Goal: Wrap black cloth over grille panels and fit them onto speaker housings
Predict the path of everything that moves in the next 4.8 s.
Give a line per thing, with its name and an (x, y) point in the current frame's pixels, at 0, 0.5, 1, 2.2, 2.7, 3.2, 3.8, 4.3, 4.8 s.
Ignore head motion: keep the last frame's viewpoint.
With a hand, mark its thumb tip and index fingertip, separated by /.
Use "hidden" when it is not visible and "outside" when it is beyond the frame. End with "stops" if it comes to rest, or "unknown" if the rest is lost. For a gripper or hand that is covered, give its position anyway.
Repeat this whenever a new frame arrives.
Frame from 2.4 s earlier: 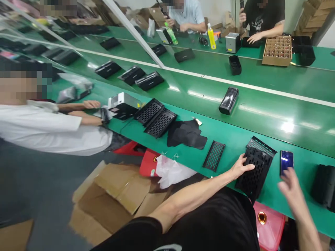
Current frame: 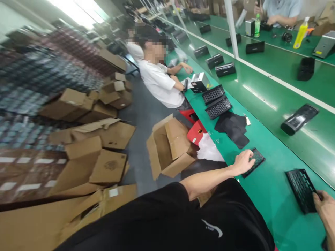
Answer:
black perforated grille panel: (302, 190) (261, 169) (301, 250) hidden (302, 197) (244, 147) (241, 144) stops
black perforated grille panel: (253, 162) (258, 170) (295, 247) hidden (314, 213) hidden hidden hidden (297, 184)
black cloth piece: (239, 139) (239, 139) (239, 139) (239, 139) (239, 139) (240, 141) (241, 143) (236, 137) (265, 161)
left hand: (257, 163)/(256, 159) (253, 166)/(254, 162) (281, 234)/(289, 231) (252, 181)/(251, 178) (205, 183)/(234, 177) unknown
right hand: (310, 189)/(312, 190) (260, 173)/(262, 175) outside unknown

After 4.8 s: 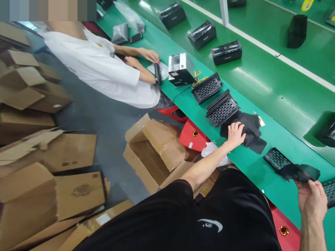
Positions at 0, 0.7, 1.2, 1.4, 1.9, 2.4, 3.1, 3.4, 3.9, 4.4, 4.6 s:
black perforated grille panel: (277, 161) (290, 169) (284, 166) (294, 167) (325, 190) (322, 193) (323, 188) (322, 186) (323, 182) (315, 176) (309, 179)
black cloth piece: (299, 172) (284, 167) (277, 164) (285, 166) (307, 182) (305, 184) (305, 181) (304, 180) (306, 177) (302, 173) (297, 177)
left hand: (245, 134)/(245, 126) (278, 161)/(279, 157) (270, 151)/(268, 148) (279, 152)/(275, 148) (292, 164)/(290, 152) (292, 160)/(289, 155) (294, 162)/(288, 153) (291, 160)/(286, 151) (293, 157)/(288, 150) (291, 154)/(285, 149) (291, 139)/(288, 156)
right hand: (305, 179)/(310, 184) (288, 168)/(286, 173) (289, 167)/(289, 168) (298, 168)/(295, 169) (323, 189)/(317, 184) (322, 194)/(319, 189) (319, 192)/(317, 190) (319, 190)/(318, 186) (322, 190)/(321, 185) (318, 185)/(314, 184) (321, 180)/(314, 177)

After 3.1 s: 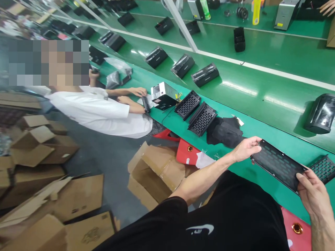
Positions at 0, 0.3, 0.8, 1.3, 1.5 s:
black perforated grille panel: (278, 165) (278, 164) (279, 160) (278, 157) (276, 162)
left hand: (265, 150)/(263, 143) (264, 148)/(263, 142) (265, 146)/(264, 141) (263, 143)/(263, 141) (264, 130)/(267, 147)
right hand: (296, 173)/(299, 172) (296, 171)/(298, 168) (299, 170)/(303, 167) (299, 167)/(299, 167) (297, 161)/(296, 160)

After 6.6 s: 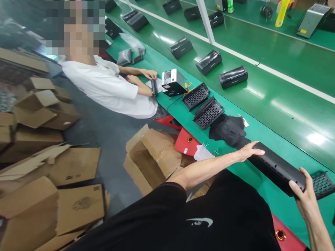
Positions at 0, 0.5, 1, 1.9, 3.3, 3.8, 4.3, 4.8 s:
black perforated grille panel: hidden (272, 162) (314, 132) hidden (331, 139) stops
black perforated grille panel: (321, 185) (321, 185) (321, 185) (321, 185) (288, 164) (288, 164) (291, 165) (293, 176)
black cloth piece: (241, 142) (241, 142) (241, 142) (241, 142) (286, 169) (284, 166) (286, 168) (288, 175)
black speaker housing: (276, 168) (272, 162) (312, 132) hidden (330, 141) stops
left hand: (264, 152)/(263, 144) (266, 143)/(262, 147) (245, 133)/(245, 135) (229, 138)/(229, 137) (284, 164)/(284, 162) (274, 157)/(272, 147) (279, 157)/(274, 152) (277, 157)/(272, 153)

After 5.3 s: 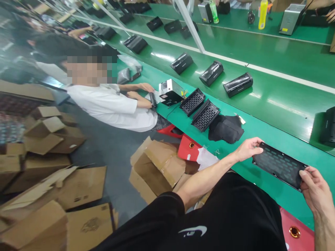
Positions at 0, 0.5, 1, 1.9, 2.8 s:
black perforated grille panel: (280, 166) (278, 166) (276, 163) (271, 157) (267, 152)
black cloth piece: (280, 166) (278, 166) (277, 163) (273, 158) (269, 153)
left hand: (267, 152)/(264, 147) (265, 149)/(262, 147) (260, 155)/(260, 144) (255, 152)/(258, 139) (252, 144)/(253, 137)
right hand: (301, 170)/(306, 171) (298, 170)/(303, 170) (297, 169)/(303, 169) (288, 170)/(293, 162) (284, 158)/(287, 158)

